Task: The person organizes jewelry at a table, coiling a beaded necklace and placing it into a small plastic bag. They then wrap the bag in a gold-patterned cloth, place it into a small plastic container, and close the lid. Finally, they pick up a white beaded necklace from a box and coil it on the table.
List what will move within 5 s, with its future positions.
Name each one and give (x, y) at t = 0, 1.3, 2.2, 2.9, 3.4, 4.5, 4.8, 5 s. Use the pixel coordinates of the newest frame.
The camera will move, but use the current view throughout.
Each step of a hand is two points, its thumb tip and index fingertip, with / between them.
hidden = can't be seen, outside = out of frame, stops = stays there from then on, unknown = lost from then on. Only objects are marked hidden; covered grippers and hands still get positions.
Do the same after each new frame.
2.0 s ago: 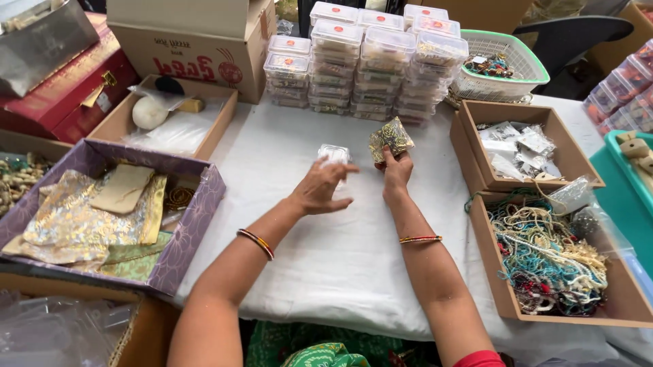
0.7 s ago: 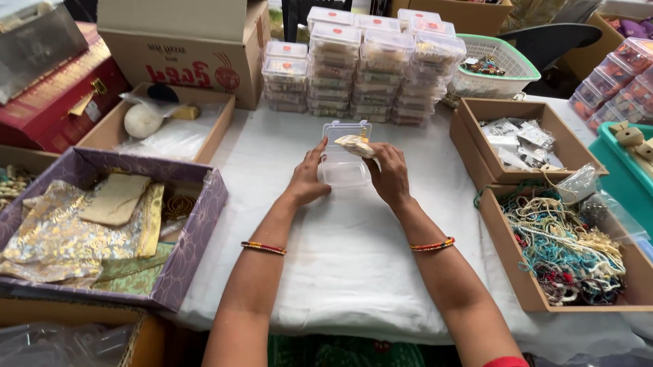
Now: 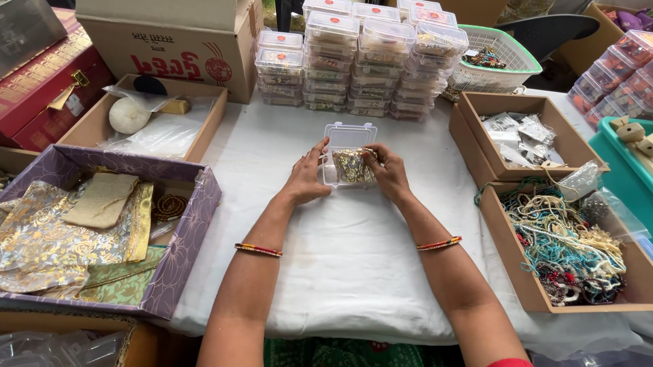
small clear plastic container: (349, 163) (349, 168) (348, 169) (348, 175) (347, 173) (411, 124) (417, 127) (417, 127)
left hand: (327, 191)/(326, 137) (338, 170)/(338, 163) (333, 172)/(329, 164) (344, 200)/(336, 178) (341, 197)/(336, 179) (349, 194)/(340, 173) stops
right hand: (363, 154)/(363, 148) (350, 169)/(355, 170) (345, 175)/(352, 168) (353, 208)/(349, 162) (356, 194)/(347, 162) (424, 135)/(419, 126) (433, 146)/(431, 113) (469, 173)/(469, 140)

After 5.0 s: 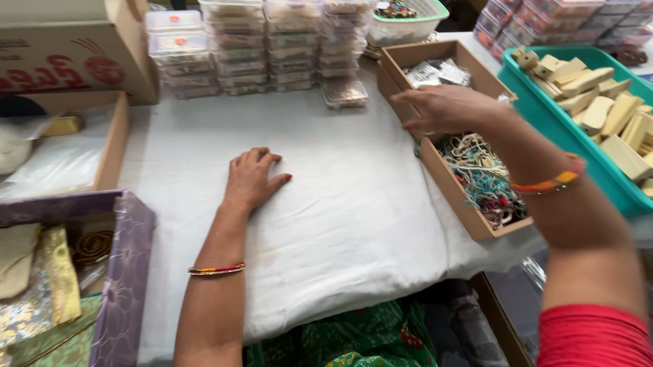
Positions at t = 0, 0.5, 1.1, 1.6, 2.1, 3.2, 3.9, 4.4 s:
white beaded necklace: hidden hidden hidden hidden (491, 200) hidden (293, 194) (294, 133)
bunch of turquoise and cream bead strands: (485, 175) (485, 175) (494, 179) (529, 152) (495, 159) stops
left hand: (291, 179)/(278, 158) (292, 179)/(279, 159) (291, 178)/(279, 160) (291, 178)/(279, 159) (289, 176)/(278, 158) (277, 162)/(268, 146) (290, 174)/(281, 170) (252, 140)/(241, 126)
right hand: (404, 130)/(397, 98) (502, 179)/(494, 163) (489, 202)/(473, 171) (559, 135)/(554, 125) (489, 209)/(486, 198) unknown

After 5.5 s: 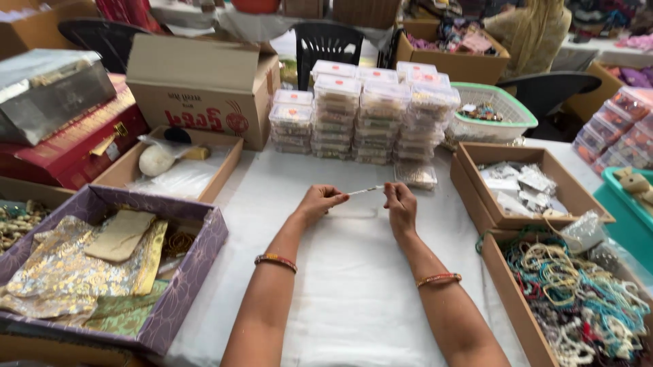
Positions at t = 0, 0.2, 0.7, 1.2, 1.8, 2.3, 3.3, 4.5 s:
white beaded necklace: (362, 194) (366, 187) (358, 214) (378, 194) (377, 198) (352, 206) (360, 204) (357, 203)
left hand: (346, 192)/(344, 197) (343, 184)/(337, 194) (360, 202)/(364, 199) (352, 190)/(351, 200) (358, 194)/(353, 202) (337, 202)/(337, 183) (317, 198)/(318, 190) (317, 196)/(325, 197)
right hand: (388, 183)/(384, 191) (399, 180)/(396, 188) (370, 197)/(371, 192) (419, 184)/(418, 190) (406, 181)/(399, 189) (361, 208)/(373, 181) (401, 209)/(405, 207) (391, 205)/(397, 201)

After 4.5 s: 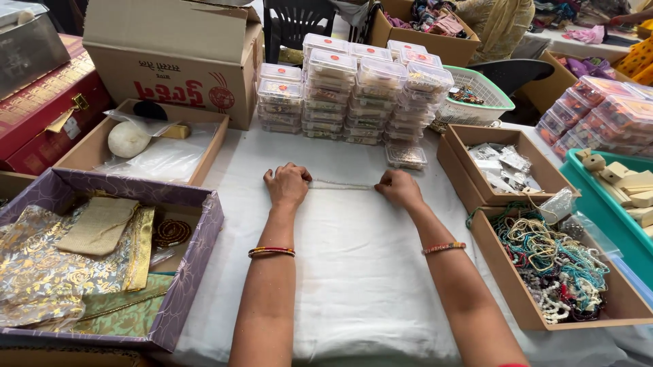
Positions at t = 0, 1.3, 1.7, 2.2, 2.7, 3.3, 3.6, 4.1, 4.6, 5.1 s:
white beaded necklace: (342, 186) (336, 171) (336, 181) (338, 181) (337, 177) (336, 182) (339, 184) (347, 183) (340, 178) (342, 184)
left hand: (300, 178)/(309, 180) (299, 156)/(301, 156) (320, 173)/(317, 157) (336, 181)/(325, 164) (324, 172)/(318, 172) (305, 174)/(293, 167) (321, 174)/(319, 175) (344, 167)/(346, 173) (342, 167)/(344, 165) (337, 172)/(339, 180)
right hand: (377, 187)/(382, 183) (370, 168)/(370, 164) (360, 176)/(363, 161) (343, 189)/(350, 170) (360, 180)/(353, 165) (378, 179)/(371, 185) (358, 181)/(346, 163) (354, 168)/(354, 168) (340, 184)/(341, 178) (344, 180)/(347, 177)

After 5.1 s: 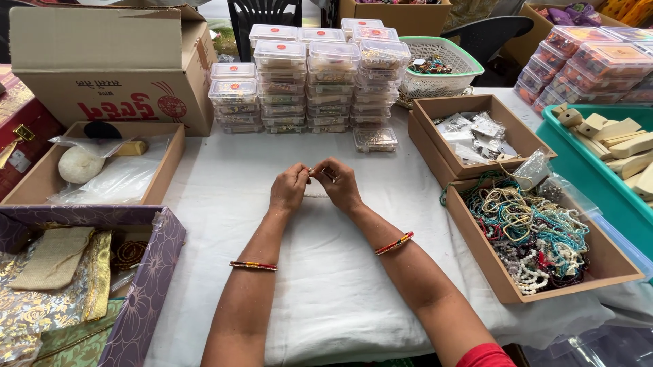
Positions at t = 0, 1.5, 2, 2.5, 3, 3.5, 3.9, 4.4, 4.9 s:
white beaded necklace: (311, 179) (311, 178) (302, 168) (317, 177) (310, 168) (309, 163) (315, 161) (307, 166) (312, 174)
left hand: (304, 168)/(309, 176) (300, 166)/(310, 176) (297, 158)/(302, 153) (309, 169)/(312, 176) (301, 155)/(310, 165) (306, 161)/(310, 161) (305, 161)/(311, 163) (307, 163)/(310, 165) (307, 166)/(307, 177)
right hand: (312, 175)/(314, 172) (319, 164)/(327, 165) (311, 179)/(316, 175) (316, 167)/(324, 166) (316, 169)/(322, 161) (318, 175)/(324, 164) (324, 164)/(326, 162) (308, 185)/(307, 181) (315, 175)/(317, 169)

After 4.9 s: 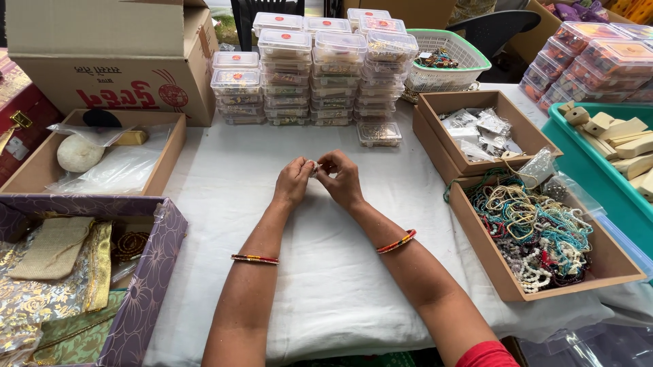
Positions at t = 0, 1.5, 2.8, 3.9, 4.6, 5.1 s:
left hand: (310, 160)/(309, 170) (315, 164)/(312, 158) (310, 164)/(308, 157) (305, 165)/(302, 158) (75, 228)/(64, 217) (102, 242)/(74, 233)
right hand: (318, 169)/(320, 163) (319, 164)/(314, 155) (315, 167)/(311, 156) (310, 164)/(308, 157) stops

